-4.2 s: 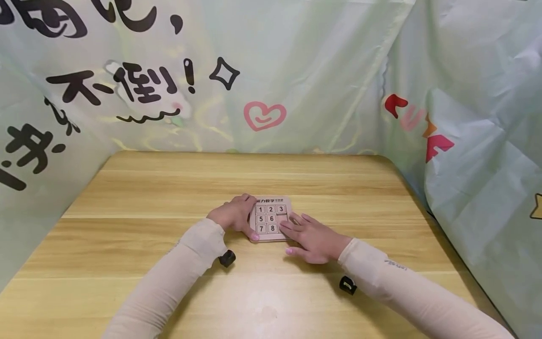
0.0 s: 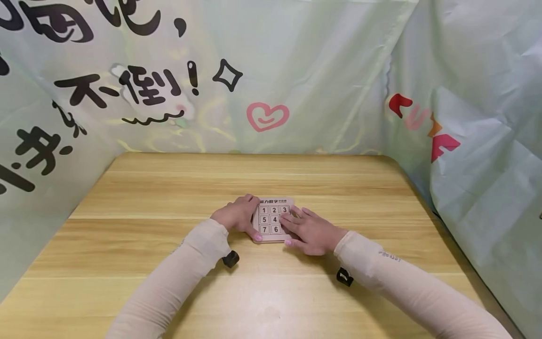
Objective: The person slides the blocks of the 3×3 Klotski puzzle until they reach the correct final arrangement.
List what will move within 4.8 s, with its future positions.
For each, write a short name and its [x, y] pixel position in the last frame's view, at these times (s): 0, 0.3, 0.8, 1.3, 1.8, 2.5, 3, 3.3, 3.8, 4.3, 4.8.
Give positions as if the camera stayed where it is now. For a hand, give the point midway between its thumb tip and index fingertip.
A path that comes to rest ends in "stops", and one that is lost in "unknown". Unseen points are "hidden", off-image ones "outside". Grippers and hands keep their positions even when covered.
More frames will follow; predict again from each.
number 7 puzzle tile: [264, 230] [264, 230] [264, 230] [265, 229] [275, 229] stops
right hand: [287, 233] [282, 243] [291, 240] [273, 241] [283, 238] [270, 240] [282, 230] [276, 232] [274, 232] [287, 241] [292, 233]

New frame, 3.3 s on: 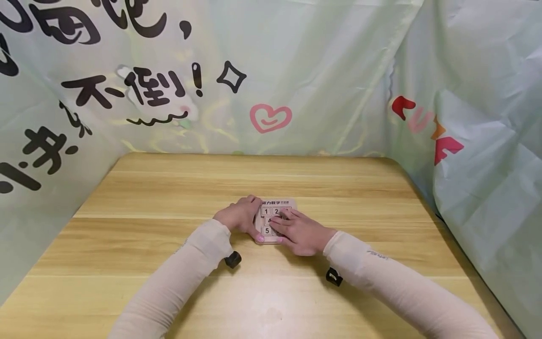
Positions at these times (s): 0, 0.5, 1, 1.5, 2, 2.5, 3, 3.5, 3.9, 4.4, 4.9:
right hand: [278, 233] [277, 233] [290, 242] [294, 234] [290, 234] [283, 240] [283, 240] [281, 240] [282, 242] [291, 233] [286, 241]

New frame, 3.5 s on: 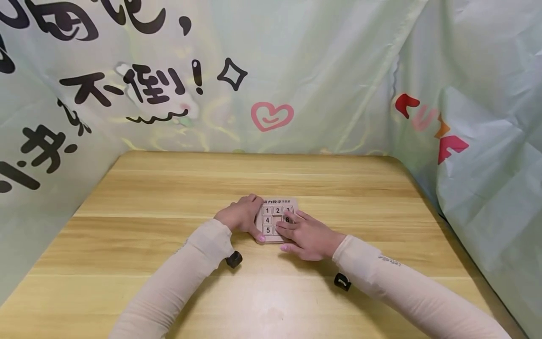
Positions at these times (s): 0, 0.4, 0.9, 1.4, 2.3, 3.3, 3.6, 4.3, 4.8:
number 5 puzzle tile: [268, 230] [268, 230] [268, 230] [268, 230] [274, 231] hidden hidden hidden [278, 223]
number 7 puzzle tile: [279, 228] [278, 230] [278, 224] [278, 224] [278, 224] [278, 224] [278, 224] [267, 220] [267, 220]
right hand: [283, 240] [284, 241] [292, 233] [287, 241] [282, 242] [275, 238] [277, 240] [275, 236] [283, 234]

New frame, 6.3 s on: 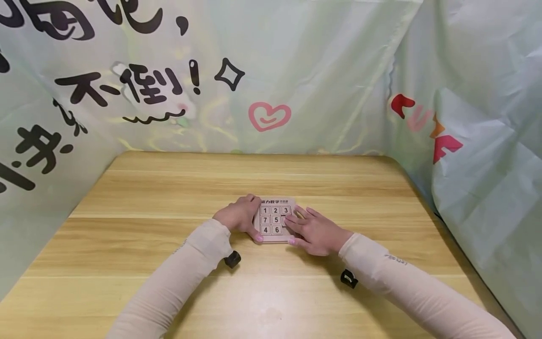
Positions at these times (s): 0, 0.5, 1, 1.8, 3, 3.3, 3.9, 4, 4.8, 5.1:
number 6 puzzle tile: [277, 230] [276, 230] hidden hidden hidden [287, 230] [287, 220] stops
number 8 puzzle tile: [286, 222] [286, 219] [286, 219] [286, 219] [275, 220] stops

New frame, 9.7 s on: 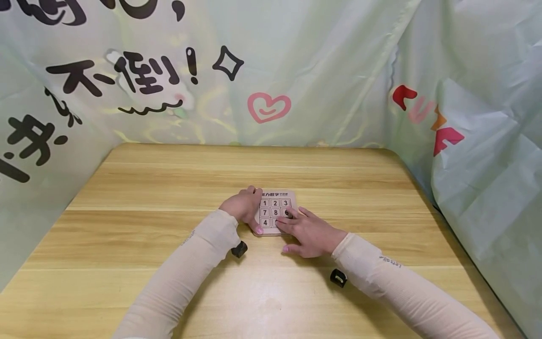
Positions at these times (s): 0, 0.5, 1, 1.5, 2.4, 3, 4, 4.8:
number 5 puzzle tile: [276, 222] [281, 222] [286, 223] [287, 223] [287, 223] [287, 224] hidden [288, 223]

